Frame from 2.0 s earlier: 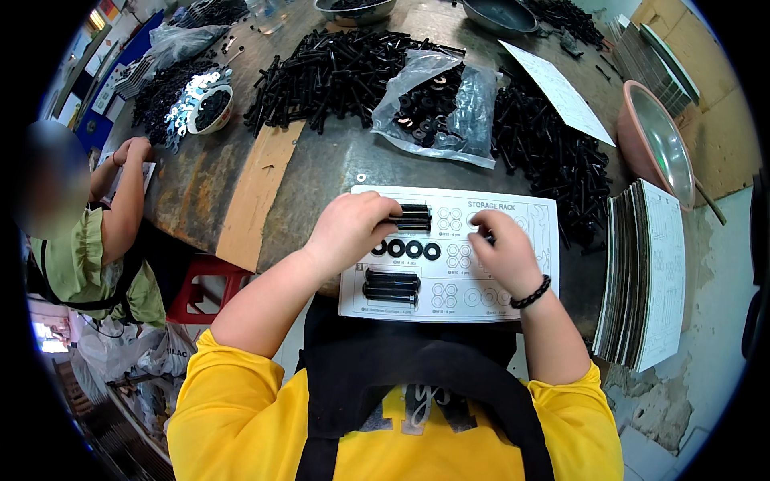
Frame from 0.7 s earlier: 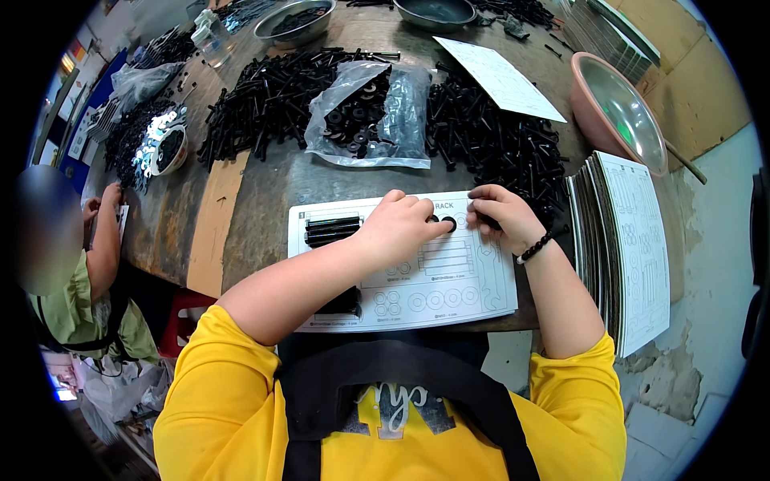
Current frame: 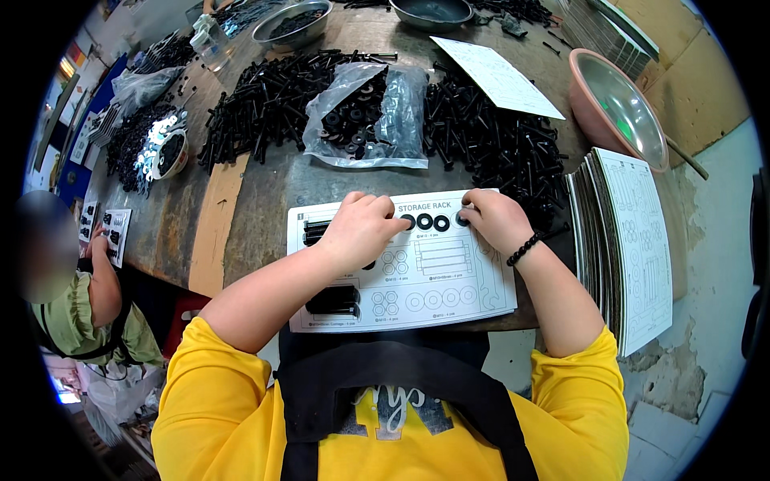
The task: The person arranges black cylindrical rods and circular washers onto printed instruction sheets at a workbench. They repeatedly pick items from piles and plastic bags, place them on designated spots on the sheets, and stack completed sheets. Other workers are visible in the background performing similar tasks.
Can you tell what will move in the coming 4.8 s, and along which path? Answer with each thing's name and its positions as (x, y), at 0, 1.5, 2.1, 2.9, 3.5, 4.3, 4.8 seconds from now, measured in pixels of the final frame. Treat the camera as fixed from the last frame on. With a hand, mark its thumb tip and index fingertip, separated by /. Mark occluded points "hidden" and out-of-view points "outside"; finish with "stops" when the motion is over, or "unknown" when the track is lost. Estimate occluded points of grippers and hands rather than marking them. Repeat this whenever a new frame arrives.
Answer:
handful of black washers: hidden (484, 228) (438, 287) (477, 276) hidden hidden hidden
black washer: hidden hidden hidden (416, 297) (423, 296) (431, 294) (432, 295)
black washer: hidden hidden hidden (434, 300) (432, 295) (449, 295) (450, 295)
left hand: (385, 232)/(406, 225) (324, 250)/(329, 216) (327, 241)/(329, 202) (409, 316)/(430, 306) (407, 307)/(429, 293) (427, 310)/(448, 301) (427, 310)/(449, 300)
right hand: (466, 212)/(467, 208) (483, 206)/(471, 196) (429, 293)/(427, 285) (462, 283)/(454, 270) (446, 296)/(451, 288) (466, 298)/(469, 287) (481, 300)/(473, 293)

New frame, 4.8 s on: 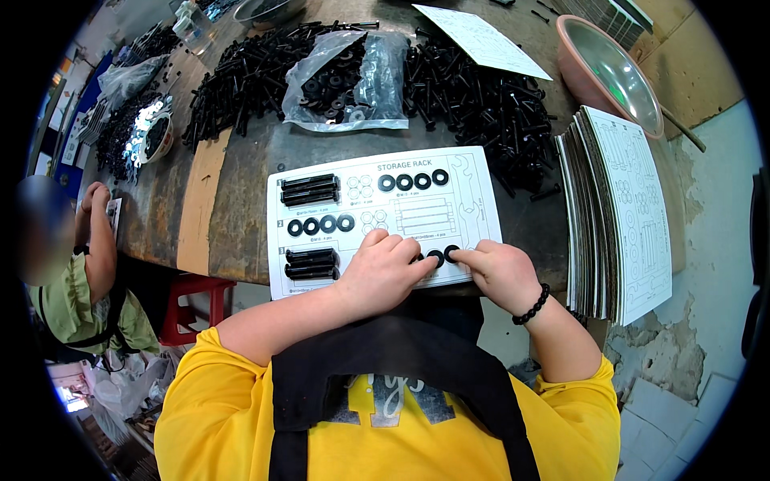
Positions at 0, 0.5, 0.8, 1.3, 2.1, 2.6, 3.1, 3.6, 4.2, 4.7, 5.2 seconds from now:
printed instruction sheet: (383, 222) (379, 225) (378, 222) (310, 230) (194, 237) (196, 229) (165, 233) stops
handful of black washers: hidden hidden hidden hidden hidden (264, 168) (324, 201) (330, 208) (328, 219) hidden hidden
black washer: (417, 259) (179, 258) (179, 258) (179, 258) (179, 258) (179, 258) (179, 258) (179, 258) (179, 258) hidden hidden
black washer: (436, 259) (186, 258) (186, 258) (186, 258) (186, 258) (186, 258) (186, 258) (186, 258) (186, 258) hidden hidden
black washer: (452, 254) (192, 256) (192, 256) (192, 256) (192, 256) (192, 256) (192, 256) (192, 256) (192, 256) hidden hidden
left hand: (410, 274)/(433, 263) (279, 278)/(266, 251) (292, 302)/(276, 262) (229, 286)/(231, 267) (152, 273)/(152, 262) (144, 256)/(133, 251) (308, 211)/(320, 196) (324, 207)/(326, 201) (299, 228)/(296, 220) (300, 240)/(313, 228) (286, 240)/(301, 227)
right hand: (467, 262)/(458, 255) (485, 154)/(480, 143) (492, 147)/(486, 141) (429, 167)/(417, 149) (249, 179)/(244, 165) (257, 134)/(246, 150) (335, 157)/(301, 171) (334, 203)/(336, 198) (330, 219)/(334, 211) (358, 235)/(348, 229) (363, 226)/(346, 217)

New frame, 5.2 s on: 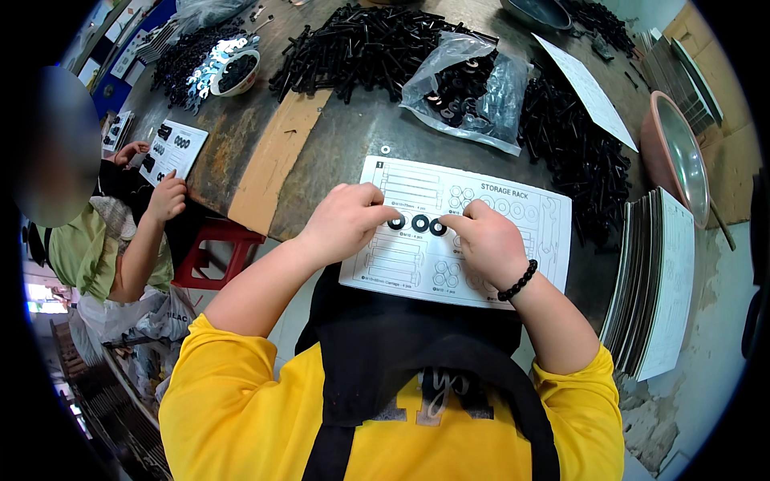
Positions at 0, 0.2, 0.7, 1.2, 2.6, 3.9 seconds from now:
handful of black washers: hidden hidden hidden (539, 187) (512, 162) hidden
left hand: (377, 226)/(400, 218) (374, 232)/(398, 224) (362, 230)/(384, 221) (368, 203)/(387, 189) (502, 167)/(502, 154) (478, 208)/(496, 208)
right hand: (461, 235)/(446, 222) (453, 225)/(440, 214) (466, 221)/(454, 213) (527, 187)/(525, 182) (510, 171)/(511, 160) (526, 225)/(514, 214)

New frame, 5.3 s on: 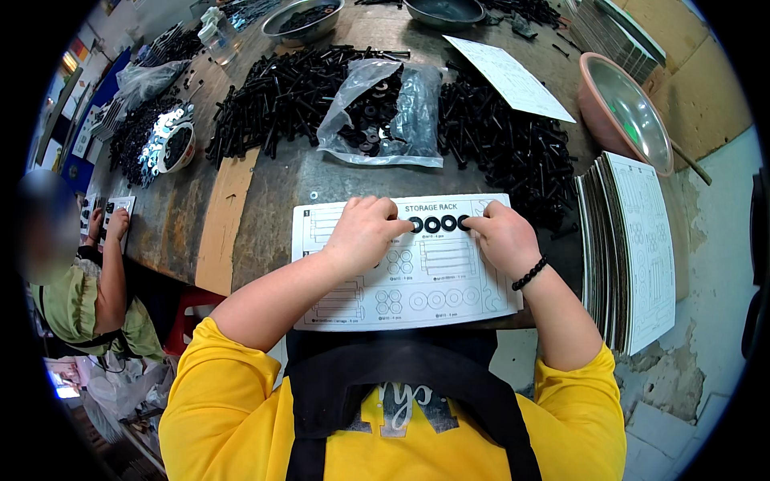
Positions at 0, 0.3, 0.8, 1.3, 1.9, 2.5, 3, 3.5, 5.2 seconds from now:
handful of black washers: hidden (485, 211) (480, 208) (475, 204) (440, 195) (439, 200) hidden hidden hidden
black washer: hidden hidden hidden hidden (356, 121) (428, 180) (438, 299) stops
left hand: (389, 231)/(408, 227) (376, 172)/(382, 161) (374, 156)/(374, 138) (369, 130)/(369, 119) (357, 118)/(359, 117) (431, 187)/(432, 181) (427, 306)/(433, 291) (416, 309)/(433, 299) (351, 259)/(363, 248)
right hand: (478, 231)/(471, 225) (485, 212)/(478, 204) (476, 208)/(469, 200) (469, 205)/(463, 197) (436, 187)/(430, 184) (440, 189)/(443, 183) (459, 297)/(465, 287) (480, 286)/(475, 278) (409, 148)/(413, 136)

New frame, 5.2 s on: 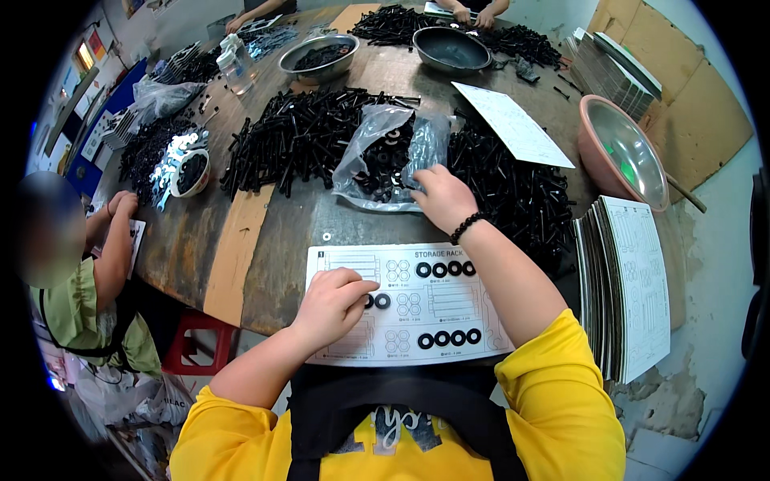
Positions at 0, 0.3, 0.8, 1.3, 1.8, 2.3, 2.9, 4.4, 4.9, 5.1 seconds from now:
bunch of black bolts: hidden hidden hidden (430, 173) (330, 320) (344, 337) (337, 337) (357, 337) (347, 338) (347, 338)
left hand: (362, 298)/(374, 288) (380, 248)/(394, 237) (461, 184)/(470, 181) (411, 174)/(421, 165) (316, 314)/(329, 307) (334, 346)/(331, 336) (337, 344)/(344, 315) (335, 330)/(328, 329) (287, 208)/(282, 195) (258, 186)/(239, 175)
right hand: (419, 195)/(422, 182) (470, 201)/(488, 203) (473, 205)/(483, 195) (476, 191)/(481, 190) (468, 186)/(481, 179) (407, 238)/(401, 226) (358, 353)/(352, 344) (383, 349)/(379, 347) (406, 340)/(395, 323) (405, 335)/(397, 319)

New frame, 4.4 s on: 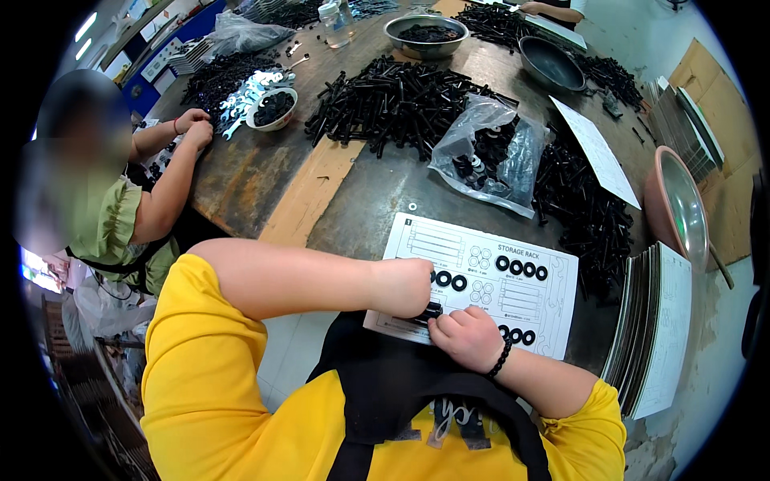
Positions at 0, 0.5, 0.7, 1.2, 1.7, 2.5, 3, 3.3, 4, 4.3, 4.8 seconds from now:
printed instruction sheet: (474, 290) (474, 290) (474, 290) (474, 290) (474, 290) (474, 290) (474, 290) (474, 290) (474, 290) (476, 293) (453, 287)
bunch of long black bolts: hidden hidden hidden hidden (338, 149) (430, 227) (425, 237) (428, 241) (417, 241) stops
left hand: (398, 301)/(391, 298) (374, 169)/(371, 154) (342, 140)/(324, 124) (333, 141)/(325, 128) (344, 135)/(341, 137) (417, 233)/(427, 219) (417, 253)/(430, 224) (425, 258)/(436, 227) (422, 261)/(436, 225) (378, 278)/(375, 244) (349, 317)/(349, 310)
right hand: (441, 331)/(438, 328) (472, 326)/(468, 306) (472, 321)/(470, 303) (458, 316)/(455, 300) (455, 268)/(446, 256) (490, 221)/(489, 223) (441, 253)/(448, 240) (492, 226)/(469, 211) (569, 260)/(565, 252) (574, 260)/(571, 256) (561, 258)/(558, 254)

